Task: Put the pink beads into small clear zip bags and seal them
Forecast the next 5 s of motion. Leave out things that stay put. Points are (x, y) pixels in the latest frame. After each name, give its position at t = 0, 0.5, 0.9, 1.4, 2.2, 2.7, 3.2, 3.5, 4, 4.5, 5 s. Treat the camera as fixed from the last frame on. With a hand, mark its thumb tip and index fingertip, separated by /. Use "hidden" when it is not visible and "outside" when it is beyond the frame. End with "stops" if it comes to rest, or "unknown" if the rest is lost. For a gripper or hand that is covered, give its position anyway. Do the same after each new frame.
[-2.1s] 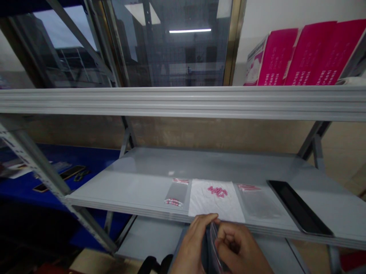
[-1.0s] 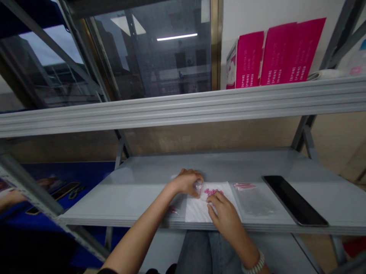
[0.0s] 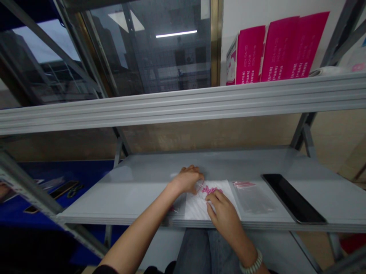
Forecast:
small clear zip bag: (198, 186) (191, 178) (211, 207) (214, 219) (234, 224) (256, 208) (259, 198) (253, 198) stops
small clear zip bag: (178, 205) (178, 205) (178, 205) (178, 205) (178, 205) (178, 205) (178, 205) (178, 205) (168, 201) (182, 227) (192, 235)
left hand: (194, 193)/(203, 184) (195, 182)/(196, 168) (222, 214)/(201, 187) (211, 209)/(211, 216) (227, 213)/(229, 225) (242, 190)/(246, 197) (256, 208)/(259, 198) (193, 203)/(197, 197) (164, 206)/(167, 204) (175, 221)/(181, 221) (196, 226)/(196, 231)
right hand: (211, 202)/(204, 202) (214, 197)/(210, 193) (209, 201)/(209, 205) (216, 212)/(219, 224) (233, 217)/(236, 225) (258, 190)/(255, 192) (259, 174)/(257, 173) (224, 196)/(211, 195) (189, 209)/(177, 206) (200, 209)/(203, 219) (198, 225)/(205, 235)

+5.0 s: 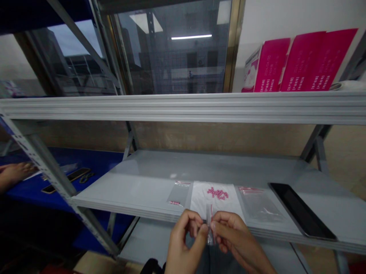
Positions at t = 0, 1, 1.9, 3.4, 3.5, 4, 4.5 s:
small clear zip bag: (209, 225) (210, 228) (210, 240) (203, 183) (204, 179) (215, 204) (221, 217)
left hand: (204, 223)/(202, 227) (217, 244)/(210, 212) (213, 230)/(221, 224) (202, 191)/(208, 180) (205, 189)/(208, 175) (222, 223)/(212, 191) (217, 208)/(217, 214)
right hand: (207, 221)/(211, 232) (216, 226)/(219, 234) (216, 224)/(214, 243) (213, 199)/(206, 199) (218, 196)/(212, 193) (216, 200)/(215, 209) (220, 214)/(220, 221)

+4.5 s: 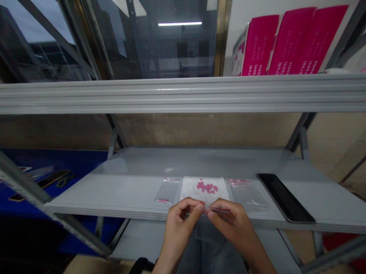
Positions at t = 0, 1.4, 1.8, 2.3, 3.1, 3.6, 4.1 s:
small clear zip bag: (206, 217) (251, 190) (247, 196) stops
small clear zip bag: (167, 190) (167, 190) (167, 190) (164, 194) (191, 214) (192, 224) (196, 238)
left hand: (204, 205)/(204, 210) (237, 174)/(238, 174) (190, 181)/(191, 175) (157, 198)/(159, 197) (175, 215)/(182, 212) (175, 215)/(174, 210) (200, 224)/(198, 248)
right hand: (208, 211)/(207, 217) (256, 172)/(252, 175) (232, 188)/(221, 183) (169, 224)/(162, 216) (204, 203)/(204, 213) (202, 222)/(206, 234) (199, 237)/(204, 240)

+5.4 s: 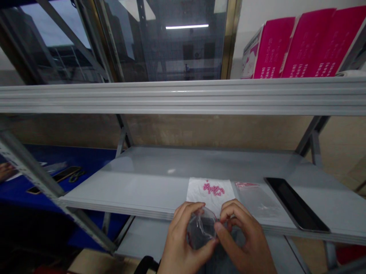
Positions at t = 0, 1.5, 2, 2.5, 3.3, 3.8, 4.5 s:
small clear zip bag: (201, 227) (196, 179) (198, 182) (198, 180) (196, 184) (213, 210) (223, 224)
left hand: (207, 235)/(207, 208) (198, 187)/(201, 176) (198, 189)/(204, 179) (194, 185)/(202, 178) (198, 187)/(196, 174) (224, 227)/(206, 196) (222, 215)/(222, 225)
right hand: (215, 224)/(218, 230) (215, 213)/(199, 205) (216, 215)/(200, 206) (216, 217)/(201, 206) (222, 202)/(215, 196) (217, 205)/(215, 215) (222, 219)/(222, 226)

